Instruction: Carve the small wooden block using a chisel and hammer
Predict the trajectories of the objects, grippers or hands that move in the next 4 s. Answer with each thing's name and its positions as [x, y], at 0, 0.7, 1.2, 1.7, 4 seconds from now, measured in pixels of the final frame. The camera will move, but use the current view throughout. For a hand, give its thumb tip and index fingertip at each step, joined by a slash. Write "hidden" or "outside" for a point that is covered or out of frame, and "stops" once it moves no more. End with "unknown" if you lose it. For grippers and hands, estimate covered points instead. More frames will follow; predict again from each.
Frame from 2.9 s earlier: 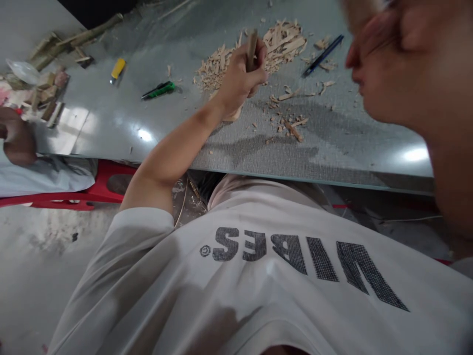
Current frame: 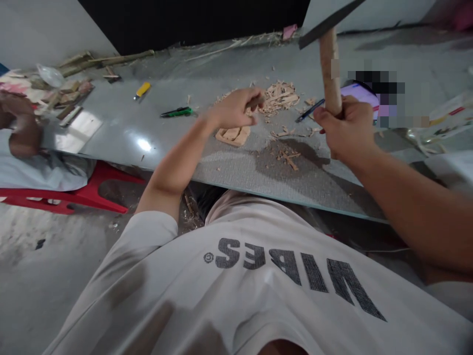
wooden-handled hammer: [330, 71] [309, 88] [300, 95] [301, 92] [333, 89]
slim chisel: [251, 103] [257, 102] [259, 109] stops
left hand: [258, 126]/[263, 112] [279, 91]/[268, 112] [281, 99]/[280, 119] [285, 104]/[286, 123] [278, 99]/[270, 114]
right hand: [306, 113]/[323, 118] [300, 123]/[314, 124] [294, 129]/[309, 133] [296, 128]/[306, 134] [323, 98]/[334, 122]

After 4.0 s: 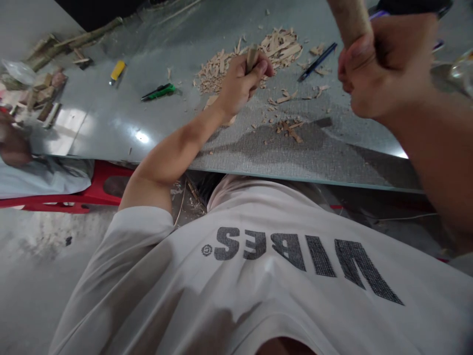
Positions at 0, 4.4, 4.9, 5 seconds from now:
wooden-handled hammer: [349, 18] [309, 37] [307, 50] [300, 63]
slim chisel: [249, 69] [254, 71] [237, 48] [242, 57]
left hand: [273, 52]/[265, 75] [278, 68]/[269, 72] [268, 42]/[260, 47] [266, 69]/[253, 67]
right hand: [335, 34]/[348, 71] [329, 60]/[343, 91] [323, 72]/[340, 86] [317, 84]/[335, 88]

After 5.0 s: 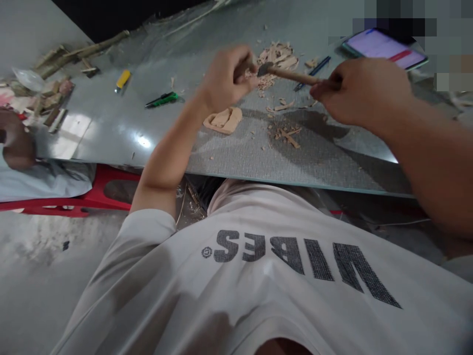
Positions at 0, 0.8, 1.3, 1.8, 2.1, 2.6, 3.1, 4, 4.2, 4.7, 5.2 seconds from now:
wooden-handled hammer: [294, 76] [302, 95] [386, 91] [386, 91] [386, 91] [386, 91] [386, 91] [298, 99] [292, 99] [301, 93] [312, 45]
slim chisel: [241, 69] [251, 89] hidden hidden hidden [256, 97] [238, 71] [252, 93] [252, 90] [265, 89] [257, 87]
small carved wooden block: [223, 120] [264, 99] [277, 108] [279, 107] [278, 107] [269, 110] [259, 114] [247, 127] stops
left hand: [263, 80]/[252, 78] [266, 135]/[278, 83] [272, 139]/[283, 94] [268, 145]/[289, 91] [261, 143]/[289, 89] [258, 105]/[282, 79] [228, 26]/[260, 58] [255, 55]/[271, 89] [243, 47]/[264, 85] [256, 43]/[269, 98] [249, 53]/[253, 100]
right hand: [311, 94]/[329, 98] [291, 106]/[313, 106] [287, 102]/[288, 108] [284, 102]/[284, 97] [285, 100]/[279, 89] [273, 112]/[280, 110] [260, 121]/[266, 116] [276, 109]/[290, 93] [285, 112]/[297, 102] [289, 106]/[305, 104] [342, 50]/[324, 78]

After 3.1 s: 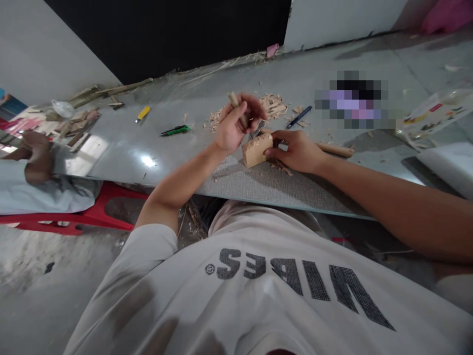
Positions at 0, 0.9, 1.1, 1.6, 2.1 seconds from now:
wooden-handled hammer: [324, 148] [288, 139] [284, 137] [291, 135] [294, 107]
slim chisel: [241, 115] [252, 130] [252, 128] [262, 129] [256, 125]
small carved wooden block: [258, 150] [248, 160] stops
left hand: [235, 89]/[258, 108] [254, 105]/[268, 128] [245, 99]/[261, 124] [255, 99]/[266, 135] [249, 103]/[253, 135]
right hand: [259, 152]/[264, 148] [272, 142]/[283, 130] [280, 144]/[290, 137] [283, 140]/[296, 139] [319, 106]/[308, 123]

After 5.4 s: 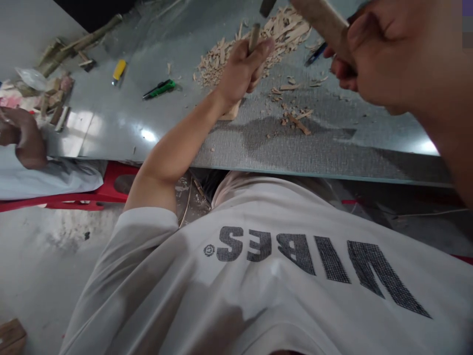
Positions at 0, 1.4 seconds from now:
wooden-handled hammer: [324, 20] [353, 24]
slim chisel: [251, 51] [262, 61]
left hand: [268, 29]/[249, 67] [254, 9]/[258, 64]
right hand: [346, 26]/[333, 63] outside/[342, 52]

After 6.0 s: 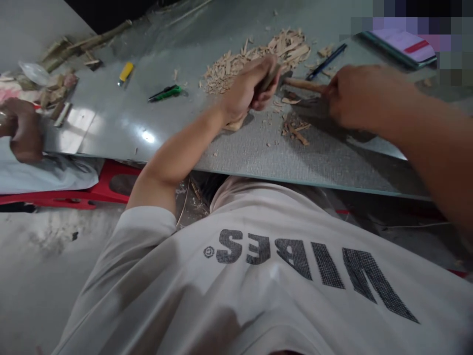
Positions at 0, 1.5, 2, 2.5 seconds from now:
wooden-handled hammer: [310, 87] [297, 91] stops
slim chisel: [262, 85] [294, 98] [299, 106] hidden
small carved wooden block: [234, 122] [248, 100] [254, 95] [262, 97]
left hand: [281, 60]/[288, 81] [259, 103]/[250, 101] [269, 86]/[262, 88] [278, 87]/[275, 86]
right hand: [328, 92]/[336, 88] [301, 97]/[297, 97] [292, 117]/[301, 114] unknown

